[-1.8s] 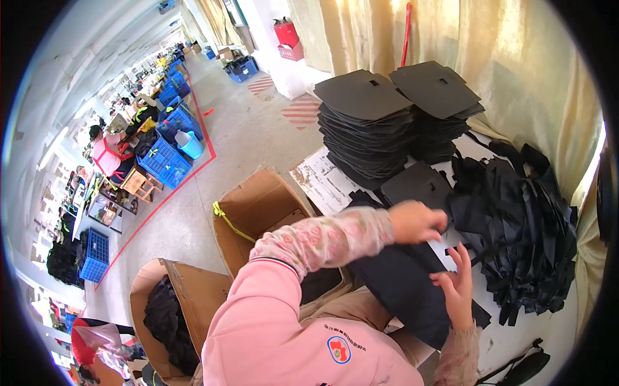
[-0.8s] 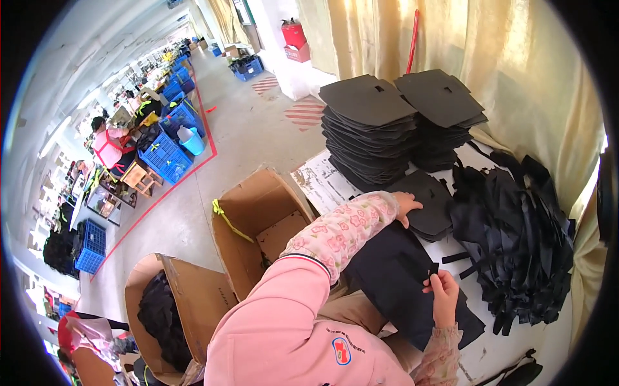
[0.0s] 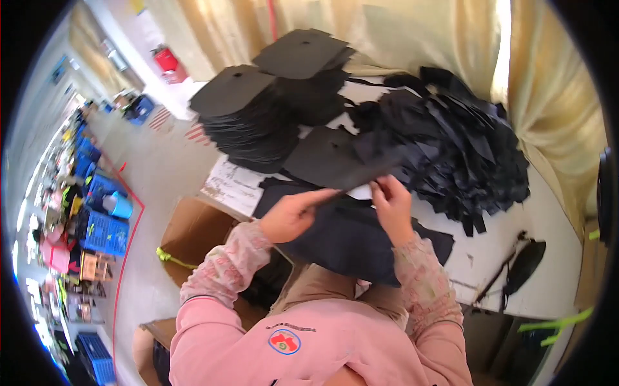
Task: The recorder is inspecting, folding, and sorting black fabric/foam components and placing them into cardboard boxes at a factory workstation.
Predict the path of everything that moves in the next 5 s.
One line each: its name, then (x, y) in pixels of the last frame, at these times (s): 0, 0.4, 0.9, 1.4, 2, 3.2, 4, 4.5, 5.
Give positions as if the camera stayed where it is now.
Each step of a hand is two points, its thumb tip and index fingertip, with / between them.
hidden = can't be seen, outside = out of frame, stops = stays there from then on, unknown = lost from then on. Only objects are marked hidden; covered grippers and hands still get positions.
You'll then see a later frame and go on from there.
black fabric panel with strap: (343, 239) (286, 212) (283, 205) (321, 225) (305, 213) stops
dark slotted foam sheet: (360, 176) (356, 247) (364, 251) (399, 252) (397, 255) (381, 261) (397, 258) (407, 256) (407, 256)
black fabric panel with strap: hidden hidden hidden hidden hidden hidden hidden (422, 156) (432, 164)
left hand: (313, 217)/(334, 199) (374, 222)/(377, 200) (378, 219)/(377, 213) (236, 150)/(236, 149) (391, 228)/(398, 216) (395, 239)/(412, 228) (388, 265)/(405, 234) (385, 268)/(399, 236) (407, 261)/(417, 234)
right hand: (375, 186)/(377, 186) (387, 213)/(384, 203) (396, 240)/(388, 213) (416, 233)/(413, 216) (414, 245)/(415, 216) (415, 241)/(414, 217) (414, 237)/(420, 221) (470, 179)/(476, 173) (490, 144)/(499, 145)

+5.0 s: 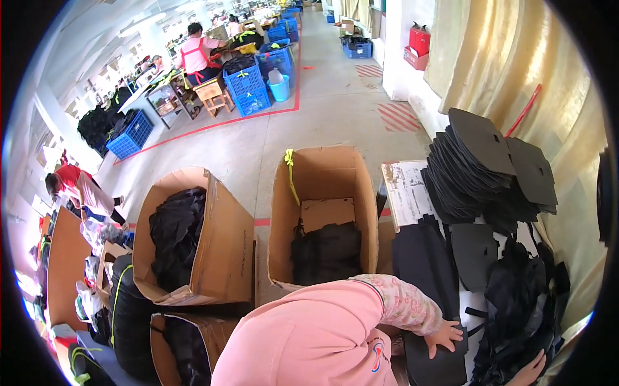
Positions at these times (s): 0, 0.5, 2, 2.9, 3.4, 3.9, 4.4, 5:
black fabric panel with strap: (513, 323) (545, 323) (509, 289) (422, 308) (433, 319) (435, 308) (449, 305) (430, 308)
left hand: (430, 361)/(453, 352) (523, 350)/(556, 304) (507, 244)/(519, 239) (410, 219)/(409, 208) (428, 256)/(430, 243) (426, 221)/(423, 217) (478, 282)/(487, 279) (447, 267)/(468, 256)

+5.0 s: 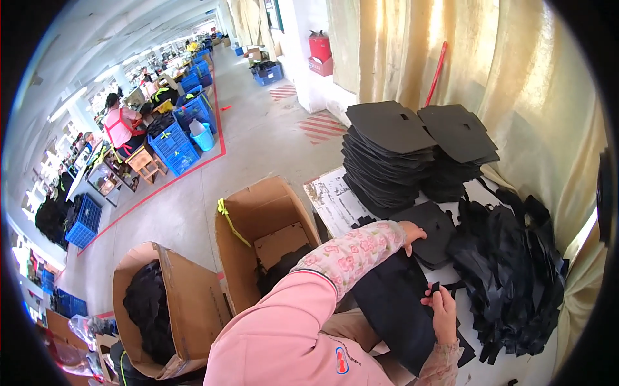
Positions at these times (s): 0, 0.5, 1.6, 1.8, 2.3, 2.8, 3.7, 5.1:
black fabric panel with strap: (397, 304) (406, 295) (457, 353) (414, 288) (407, 299) stops
dark slotted foam sheet: (430, 232) (439, 185) (428, 301) (423, 318) (428, 338) stops
left hand: (406, 255)/(425, 237) (405, 207)/(411, 200) (435, 272)/(441, 268) (400, 210)/(398, 209) (422, 277)/(433, 264) (428, 324)/(440, 321) (394, 349)/(428, 341) (485, 283)/(508, 247)
right hand: (437, 293)/(431, 288) (443, 283)/(443, 282) (441, 310)/(442, 290) (448, 319)/(453, 304) (443, 336)/(457, 318) (444, 340)/(461, 318) (473, 328)/(483, 321) (516, 284)/(524, 276)

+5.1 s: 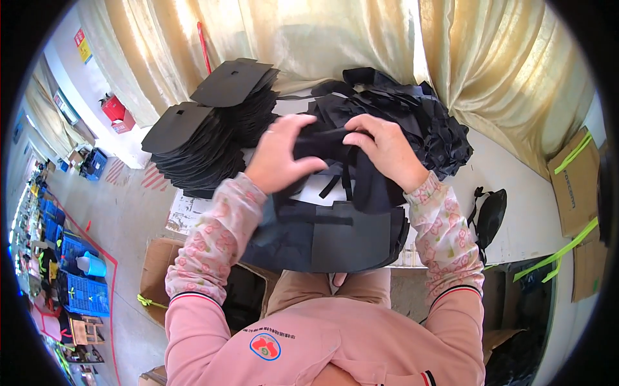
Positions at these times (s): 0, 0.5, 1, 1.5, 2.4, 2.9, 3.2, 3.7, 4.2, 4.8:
black fabric panel with strap: (339, 154) (330, 171) (286, 260) (306, 241) (293, 241) (297, 241) (290, 244) (292, 238) (295, 240) (338, 247)
dark slotted foam sheet: (273, 167) (273, 167) (273, 167) (273, 167) (273, 167) (281, 170) (271, 167) (264, 168) (283, 175) (300, 230)
left hand: (323, 163)/(313, 121) (285, 148)/(286, 136) (195, 214)/(196, 206) (233, 231)/(232, 217) (281, 210)/(281, 191) (282, 203)/(282, 184) (263, 190)/(268, 174) (243, 212)/(250, 198) (252, 217)/(259, 209) (300, 218)/(296, 200)
right hand: (353, 136)/(355, 124) (362, 175)/(368, 169) (368, 296)/(366, 289) (377, 225)/(379, 215) (299, 218)/(294, 194) (322, 213)/(320, 212) (309, 220)/(308, 219) (305, 179)/(308, 178) (316, 188)/(317, 186) (309, 202)/(301, 203)

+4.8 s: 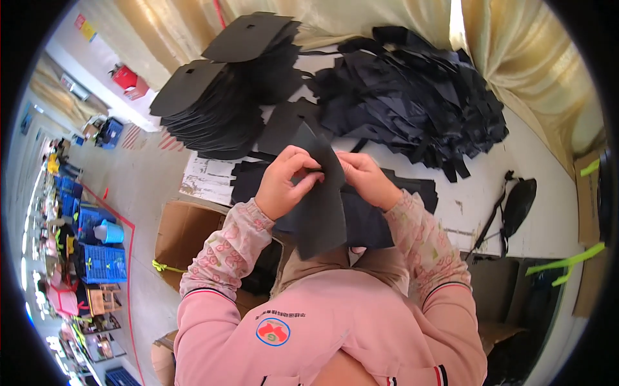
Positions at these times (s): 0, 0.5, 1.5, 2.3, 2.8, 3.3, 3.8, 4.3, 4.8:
black fabric panel with strap: (363, 222) (283, 197) (296, 201) stops
dark slotted foam sheet: (321, 198) (352, 210) (369, 214) (384, 216) (374, 213) stops
black fabric panel with strap: hidden hidden hidden (374, 119) (373, 121) (383, 105) (398, 124) (341, 126) (307, 122)
left hand: (322, 185)/(319, 164) (243, 147)/(243, 147) (367, 196)/(383, 183) (369, 227)/(385, 196) (293, 375)/(321, 374) outside outside (344, 109)/(328, 67) (245, 93)/(240, 58)
right hand: (333, 167)/(324, 168) (374, 188)/(367, 171) (388, 200)/(384, 170) (393, 184)/(395, 166) (399, 140)/(408, 132) (404, 117)/(416, 112) (419, 99)/(433, 99) (364, 143)/(328, 97) (380, 140)/(389, 133)

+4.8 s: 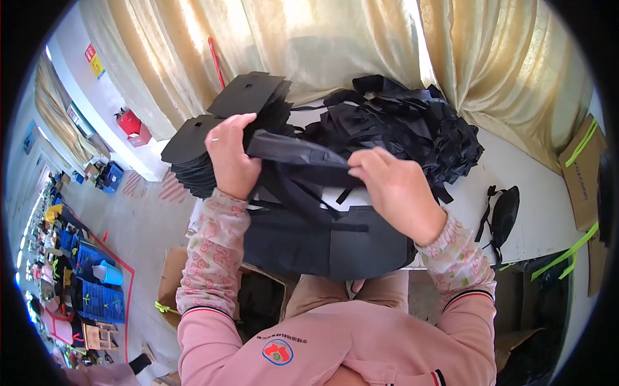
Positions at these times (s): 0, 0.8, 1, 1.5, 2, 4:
black fabric panel with strap: (305, 166) (314, 259) (322, 246) (316, 245) (316, 243) (237, 233)
dark slotted foam sheet: (295, 177) (295, 177) (295, 177) (295, 177) (295, 177) (314, 233)
left hand: (255, 144)/(252, 115) (243, 236)/(238, 233) (254, 234)/(250, 229) (244, 225)/(242, 219) (304, 191)/(299, 177) (306, 212)/(304, 188)
right hand: (359, 171)/(364, 165) (389, 240)/(393, 231) (389, 230)/(393, 217) (373, 263)/(364, 236) (336, 204)/(332, 199) (322, 197)/(314, 190)

